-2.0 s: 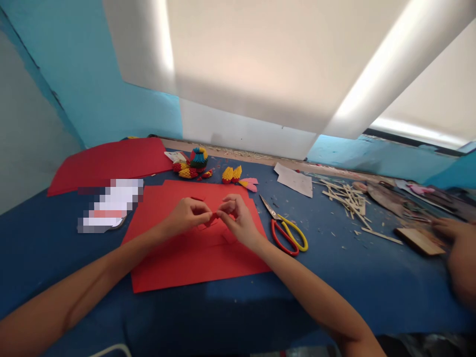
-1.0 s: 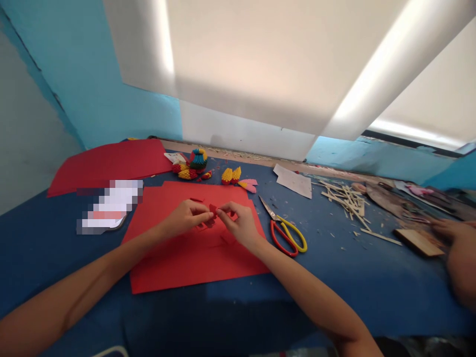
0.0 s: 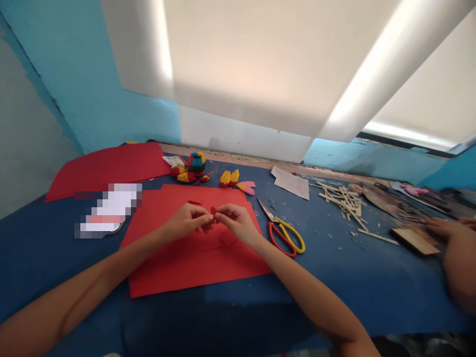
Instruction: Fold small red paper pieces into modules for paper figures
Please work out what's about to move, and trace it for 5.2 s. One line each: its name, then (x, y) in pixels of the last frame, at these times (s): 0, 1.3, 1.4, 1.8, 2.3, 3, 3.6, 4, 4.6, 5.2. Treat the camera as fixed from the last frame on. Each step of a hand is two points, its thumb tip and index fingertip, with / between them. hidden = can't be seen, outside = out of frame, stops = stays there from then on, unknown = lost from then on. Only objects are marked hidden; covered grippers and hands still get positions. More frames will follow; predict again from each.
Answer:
left hand: (213, 217)/(210, 228) (212, 216)/(210, 221) (212, 217)/(210, 222) (214, 215)/(213, 219) (212, 212)/(213, 215) (214, 216)/(214, 222) (216, 217)/(215, 223) (215, 214)/(211, 223) (211, 215)/(213, 217) (212, 217)/(213, 219)
right hand: (215, 214)/(214, 217) (214, 216)/(218, 207) (214, 216)/(219, 205) (215, 219)/(219, 208) (214, 215)/(222, 201) (217, 219)/(223, 201) (218, 220)/(222, 201) (216, 217)/(222, 200) (215, 218)/(222, 203) (216, 219)/(220, 203)

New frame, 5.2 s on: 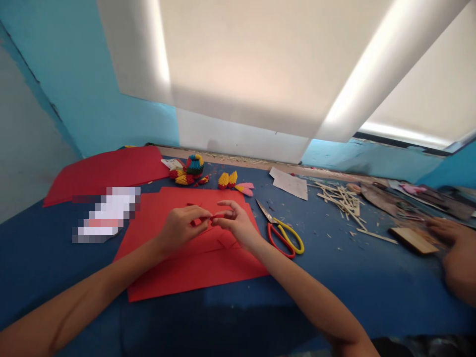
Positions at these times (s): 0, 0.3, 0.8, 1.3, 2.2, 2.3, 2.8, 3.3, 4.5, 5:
right hand: (214, 221)/(219, 205) (216, 221)/(219, 205) (217, 217)/(217, 208) (214, 218)/(220, 207) (213, 221)/(212, 220) (213, 221)/(212, 221) (212, 222)/(211, 222) (210, 223)/(211, 222) (212, 223)/(217, 211) (216, 217)/(223, 199)

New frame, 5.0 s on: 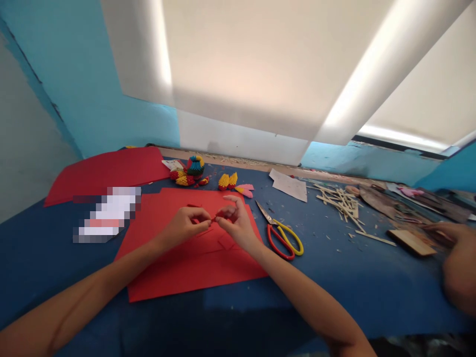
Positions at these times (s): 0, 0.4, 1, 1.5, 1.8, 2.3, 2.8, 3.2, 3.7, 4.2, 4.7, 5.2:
left hand: (211, 222)/(211, 226) (210, 225)/(206, 232) (207, 215)/(208, 221) (211, 225)/(208, 229) (212, 225)/(207, 230) (209, 219)/(209, 225) (209, 222)/(208, 227) (209, 223)/(208, 228) (209, 221)/(208, 228) (208, 217)/(208, 223) (204, 213)/(206, 224) (204, 217)/(204, 226)
right hand: (216, 218)/(224, 200) (214, 218)/(217, 205) (214, 219)/(213, 222) (214, 224)/(213, 228) (214, 225)/(213, 228) (213, 220)/(212, 223) (211, 222)/(211, 223) (211, 223)/(211, 225) (212, 220)/(211, 224) (212, 216)/(210, 218) (211, 225)/(204, 216) (212, 222)/(210, 213)

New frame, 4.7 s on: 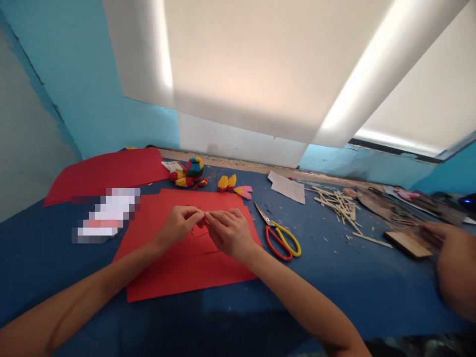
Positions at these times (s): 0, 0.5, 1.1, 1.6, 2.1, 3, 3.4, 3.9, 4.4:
small red paper piece: (205, 216) (207, 222) (209, 222) (209, 221) (212, 219) (216, 220) stops
folded red paper module: (193, 207) (193, 207) (193, 207) (193, 207) (193, 207) (193, 207) (193, 207) (191, 204) (207, 217)
left hand: (203, 213)/(205, 224) (202, 217)/(203, 227) (208, 216)/(201, 227) (212, 217)/(205, 229) (207, 221)/(210, 221) (202, 229)/(202, 225) (201, 223)/(206, 223) (193, 207)/(195, 208) (207, 216)/(212, 216)
right hand: (210, 226)/(203, 216) (211, 223)/(209, 214) (211, 226)/(211, 212) (211, 223)/(210, 222) (214, 221)/(211, 219) (219, 220)/(217, 220) (222, 214)/(220, 207) (215, 218)/(215, 219) (223, 219)/(220, 207)

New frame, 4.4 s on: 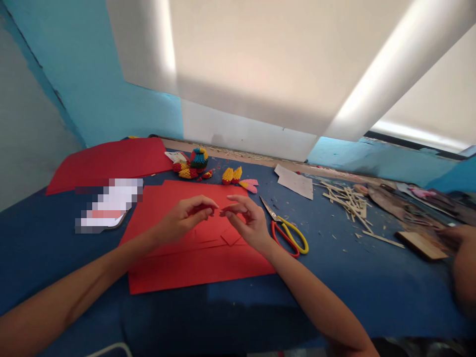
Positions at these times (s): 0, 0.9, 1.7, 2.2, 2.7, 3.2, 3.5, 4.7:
folded red paper module: (212, 211) (215, 214) (217, 218) (218, 217) (219, 217) (218, 217) (218, 215) (219, 221)
left hand: (212, 209)/(216, 210) (214, 216)/(218, 216) (214, 218)/(220, 219) (212, 220)/(220, 219) (212, 220)/(221, 219) (211, 222)/(218, 221) (210, 222)/(217, 220) (218, 223)/(216, 222)
right hand: (228, 213)/(226, 201) (225, 219)/(221, 219) (224, 223)/(221, 226) (226, 221)/(221, 224) (225, 221)/(223, 224) (223, 221)/(219, 222) (223, 219)/(220, 219) (226, 226)/(223, 228)

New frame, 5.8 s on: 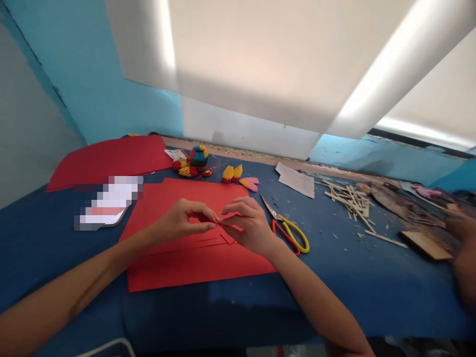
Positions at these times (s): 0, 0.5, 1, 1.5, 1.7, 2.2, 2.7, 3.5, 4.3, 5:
small red paper piece: (219, 223) (219, 225) (219, 212) (221, 210) (221, 211) (221, 211) (221, 212) (222, 211) (221, 212) (220, 216)
folded red paper module: (216, 223) (217, 225) (215, 214) (214, 213) (214, 212) (214, 213) (214, 214) (214, 215) (213, 214) (212, 219)
left hand: (214, 224)/(216, 224) (214, 225)/(217, 224) (216, 212)/(216, 217) (215, 217)/(221, 211) (214, 217)/(220, 210) (214, 218)/(217, 212) (212, 218)/(219, 210) (214, 219)/(220, 214) (214, 217)/(221, 210) (215, 223)/(220, 220)
right hand: (220, 223)/(220, 226) (219, 227)/(218, 229) (222, 211)/(222, 217) (223, 208)/(222, 217) (221, 210)/(222, 220) (221, 208)/(223, 219) (220, 209)/(223, 221) (222, 210)/(226, 220) (221, 208)/(225, 220) (218, 217)/(227, 227)

